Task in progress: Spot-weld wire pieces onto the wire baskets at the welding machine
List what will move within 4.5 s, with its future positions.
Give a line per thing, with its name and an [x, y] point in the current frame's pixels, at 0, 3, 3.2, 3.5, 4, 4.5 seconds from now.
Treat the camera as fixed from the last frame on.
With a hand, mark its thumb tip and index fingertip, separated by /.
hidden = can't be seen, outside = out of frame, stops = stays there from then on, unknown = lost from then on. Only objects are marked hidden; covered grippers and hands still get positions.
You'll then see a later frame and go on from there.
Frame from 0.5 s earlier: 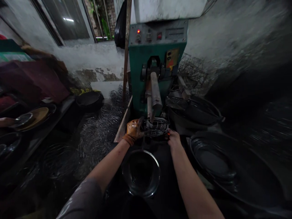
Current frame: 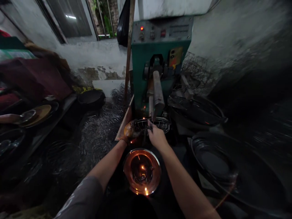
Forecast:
right hand: [151, 130]/[150, 128] [165, 127]/[164, 127] [166, 126]/[164, 127] [162, 127]/[162, 129] [159, 126]/[159, 128] [161, 126]/[161, 128]

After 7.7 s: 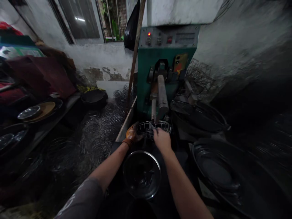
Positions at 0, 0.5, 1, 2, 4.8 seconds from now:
round wire basket: [153, 129] [154, 130] [156, 130] [158, 129] [160, 131]
right hand: [156, 131]/[156, 132] [160, 129]/[160, 130] [162, 129]/[162, 130] [167, 129]/[167, 129] [174, 133]/[173, 137]

